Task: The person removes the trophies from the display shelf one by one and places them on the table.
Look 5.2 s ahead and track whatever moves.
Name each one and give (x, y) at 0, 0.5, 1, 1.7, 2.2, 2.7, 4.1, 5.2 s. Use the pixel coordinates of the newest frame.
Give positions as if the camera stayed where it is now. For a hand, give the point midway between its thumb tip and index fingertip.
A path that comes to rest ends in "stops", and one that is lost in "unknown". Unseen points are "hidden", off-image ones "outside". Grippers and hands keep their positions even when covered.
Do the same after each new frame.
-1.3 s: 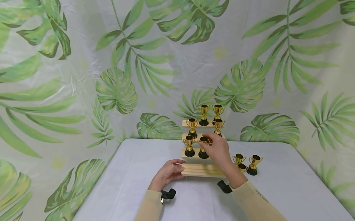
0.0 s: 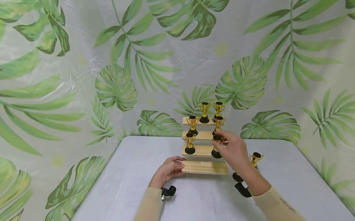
small gold trophy with black base: (216, 147) (227, 147) (241, 148) (253, 156) (261, 161) (261, 168) (259, 174) (259, 173)
right hand: (215, 137) (225, 138) (237, 139) (250, 146) (259, 151) (260, 158) (258, 164) (250, 152)

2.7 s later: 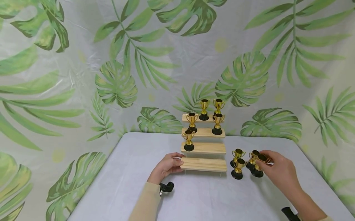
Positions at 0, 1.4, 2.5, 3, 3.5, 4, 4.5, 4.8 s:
right hand: (258, 156) (257, 162) (249, 150) (231, 145) (216, 139) (203, 134) (192, 133) (188, 132)

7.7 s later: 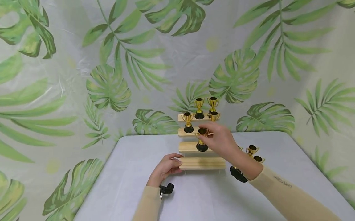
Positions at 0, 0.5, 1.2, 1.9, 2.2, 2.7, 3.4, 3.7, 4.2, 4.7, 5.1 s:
small gold trophy with black base: (202, 140) (210, 143) (223, 152) (236, 165) (240, 170) (240, 172) (240, 173) stops
right hand: (200, 132) (208, 135) (222, 145) (235, 156) (238, 161) (239, 165) stops

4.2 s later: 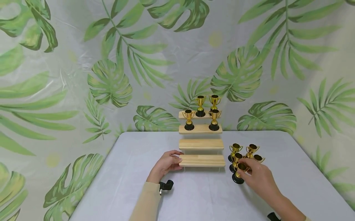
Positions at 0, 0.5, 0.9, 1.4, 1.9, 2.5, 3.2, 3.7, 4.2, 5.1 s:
right hand: (239, 165) (240, 166) (240, 166) (240, 167) (242, 162) (241, 148) (230, 134) (226, 121) (221, 113) (214, 113)

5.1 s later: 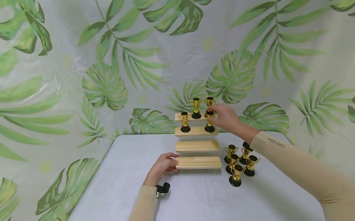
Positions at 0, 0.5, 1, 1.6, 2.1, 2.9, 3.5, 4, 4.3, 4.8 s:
small gold trophy with black base: (210, 122) (210, 121) (210, 121) (209, 121) (217, 115) (240, 119) (255, 131) (263, 145) (265, 153) (259, 164)
right hand: (209, 115) (209, 115) (209, 112) (208, 114) (217, 109) (239, 113) (253, 126) (262, 140) (262, 148) (257, 160)

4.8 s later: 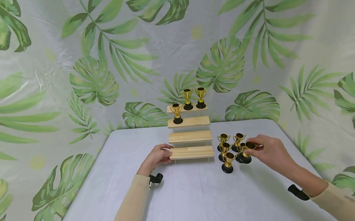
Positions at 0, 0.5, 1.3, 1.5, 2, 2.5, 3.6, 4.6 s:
small gold trophy with black base: (247, 152) (246, 160) (245, 163) (244, 163) (241, 168) stops
right hand: (247, 148) (246, 154) (245, 155) (245, 155) (249, 151) (245, 143) (204, 122) (179, 108)

